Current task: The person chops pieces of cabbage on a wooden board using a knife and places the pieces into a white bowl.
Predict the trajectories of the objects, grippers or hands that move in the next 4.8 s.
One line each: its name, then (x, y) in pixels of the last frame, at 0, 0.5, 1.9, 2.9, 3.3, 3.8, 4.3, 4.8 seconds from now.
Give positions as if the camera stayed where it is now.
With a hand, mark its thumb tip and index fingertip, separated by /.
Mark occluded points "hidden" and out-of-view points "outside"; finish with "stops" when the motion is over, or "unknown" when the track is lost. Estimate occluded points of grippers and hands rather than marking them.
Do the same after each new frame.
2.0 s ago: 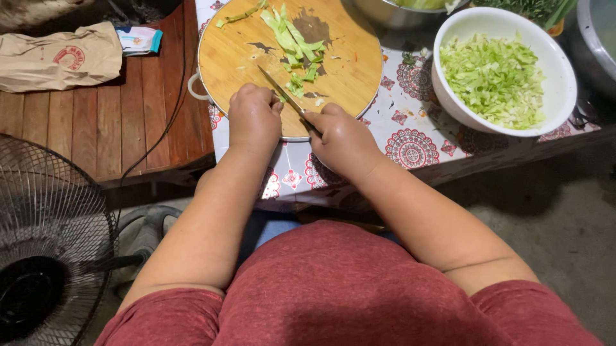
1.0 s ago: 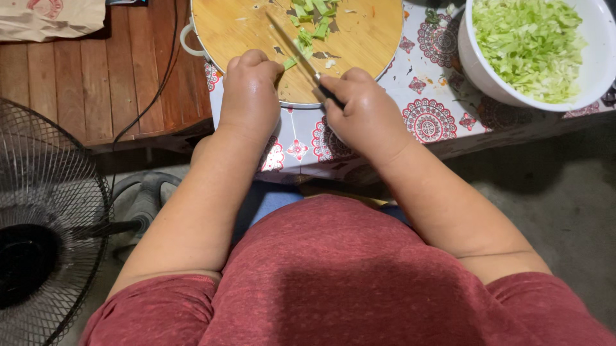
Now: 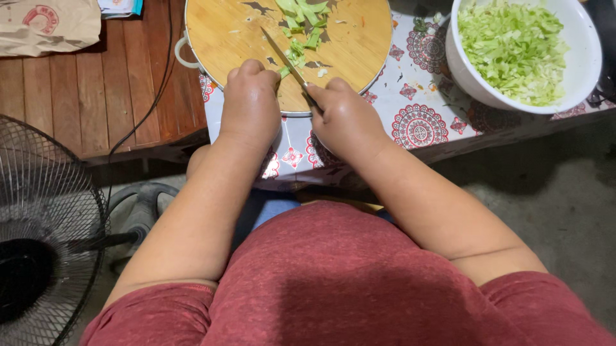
right hand: (313, 109)/(307, 88) (319, 109)/(313, 89) (305, 98)/(297, 79) (307, 103)/(300, 84) (319, 113)/(313, 92) (314, 110)/(307, 88) (314, 106)/(308, 85) (326, 113)/(318, 92)

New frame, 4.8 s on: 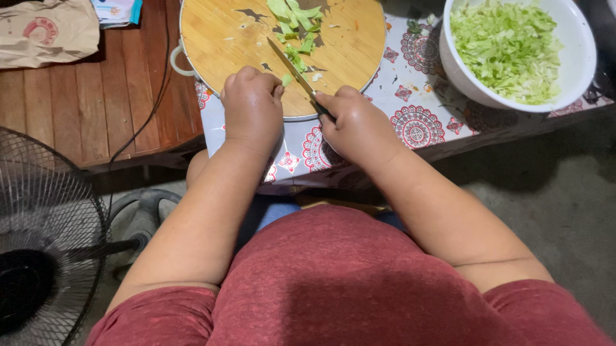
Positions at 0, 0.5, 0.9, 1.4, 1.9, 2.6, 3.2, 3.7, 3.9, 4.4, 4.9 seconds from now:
kitchen knife with black handle: (300, 79) (289, 66) (302, 76) (291, 70) (320, 74) (339, 84) (352, 73) (349, 68) (337, 76) stops
small bunch of cabbage leaf: (286, 80) (287, 79) (287, 80) (288, 79) (289, 80) (297, 78) (301, 76) (300, 71) (303, 73) (325, 69) (325, 69)
small pile of chopped cabbage: (296, 57) (296, 57) (296, 57) (296, 57) (296, 57) (296, 57) (342, 43) (346, 38) (340, 36) stops
left hand: (280, 89)/(279, 87) (281, 90)/(281, 87) (278, 90)/(282, 88) (280, 92)/(284, 86) (279, 93)/(285, 86) (284, 87)/(290, 83) (288, 84)/(295, 79) (283, 83)/(292, 79) (286, 82)/(296, 80) (308, 75)/(318, 75) (310, 73)/(317, 73)
right hand: (324, 117)/(316, 97) (310, 104)/(304, 85) (324, 115)/(316, 94) (311, 107)/(303, 87) (341, 117)/(336, 96) (368, 117)/(360, 97) (377, 111)/(371, 89) (366, 108)/(364, 85) (354, 116)/(354, 93) (353, 119)/(353, 95) (347, 115)/(346, 93)

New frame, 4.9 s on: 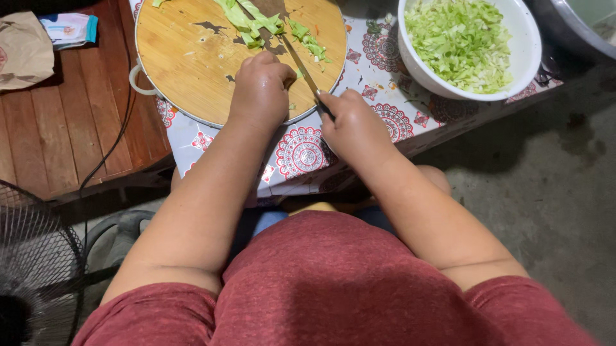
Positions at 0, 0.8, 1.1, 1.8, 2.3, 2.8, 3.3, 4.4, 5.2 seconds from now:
kitchen knife with black handle: (309, 80) (307, 78) (308, 76) (311, 76) (301, 69) (314, 73) (308, 75) (301, 65) (302, 65)
right hand: (323, 116)/(320, 95) (320, 118)/(318, 96) (320, 111)/(316, 89) (327, 114)/(325, 92) (316, 103)/(313, 83) (328, 109)/(328, 87) (322, 115)/(322, 92) (316, 105)/(313, 83) (315, 105)/(312, 84)

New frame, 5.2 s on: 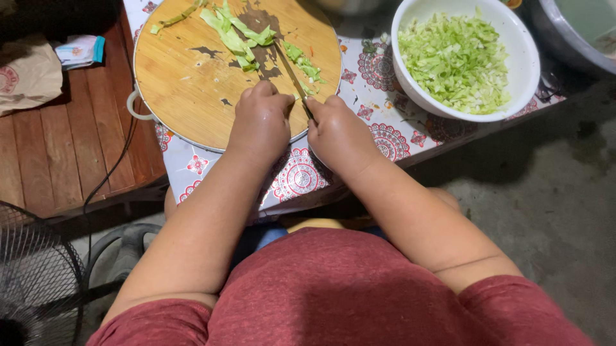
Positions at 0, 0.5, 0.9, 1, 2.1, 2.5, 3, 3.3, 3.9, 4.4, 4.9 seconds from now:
kitchen knife with black handle: (297, 86) (302, 90) (297, 83) (297, 83) (298, 87) (310, 91) (297, 80) (303, 85) (304, 94) (299, 86) (294, 82)

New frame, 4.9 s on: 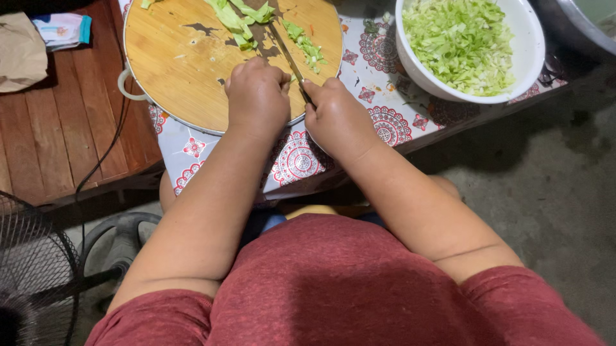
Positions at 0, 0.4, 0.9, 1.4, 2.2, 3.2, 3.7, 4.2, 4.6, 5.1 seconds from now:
kitchen knife with black handle: (294, 67) (302, 74) (297, 75) (301, 79) (298, 85) (317, 71) (323, 79) (351, 69) (346, 69) (331, 80)
small pile of chopped cabbage: (305, 45) (305, 45) (305, 45) (305, 45) (305, 45) (305, 45) (305, 45) (315, 63) stops
left hand: (287, 85)/(287, 82) (284, 83)/(282, 84) (287, 87)/(285, 84) (285, 86)/(282, 87) (286, 85)/(280, 88) (309, 83)/(310, 65) (308, 80)/(311, 74) (293, 53)/(298, 39) (296, 60)/(298, 53) (302, 68)/(312, 44)
right hand: (308, 108)/(305, 85) (314, 110)/(312, 87) (310, 111)/(305, 89) (315, 117)/(312, 94) (312, 119)/(307, 98) (339, 107)/(331, 86) (337, 111)/(328, 92) (362, 101)/(359, 87) (358, 108)/(354, 87) (334, 111)/(334, 91)

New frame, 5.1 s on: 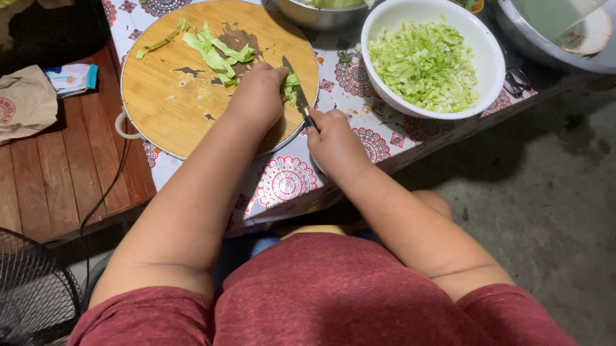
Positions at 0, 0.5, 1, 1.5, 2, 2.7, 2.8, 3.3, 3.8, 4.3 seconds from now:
kitchen knife with black handle: (302, 101) (291, 106) (389, 61) (485, 64) (476, 80) (290, 76) (282, 68) (286, 59) stops
small pile of chopped cabbage: (290, 86) (288, 93) (383, 27) (473, 48) hidden hidden hidden hidden hidden hidden
bunch of cabbage leaf strips: (217, 54) (217, 54) (217, 54) (217, 54) (217, 54) (217, 54) (217, 54) (245, 58) (235, 61) (239, 58)
left hand: (277, 92)/(286, 70) (274, 94)/(282, 77) (369, 24)/(369, 19) (475, 78)/(481, 34) (469, 81)/(447, 63) (199, 77)/(204, 61) (200, 77)/(209, 66) (224, 54)/(243, 49) (210, 47)/(229, 45) (213, 52)/(229, 47)
right hand: (308, 130)/(307, 112) (300, 134)/(299, 116) (397, 84)/(397, 63) (484, 100)/(494, 76) (482, 113)/(486, 93) (303, 110)/(301, 86) (294, 103)/(294, 81) (296, 98)/(298, 72) stops

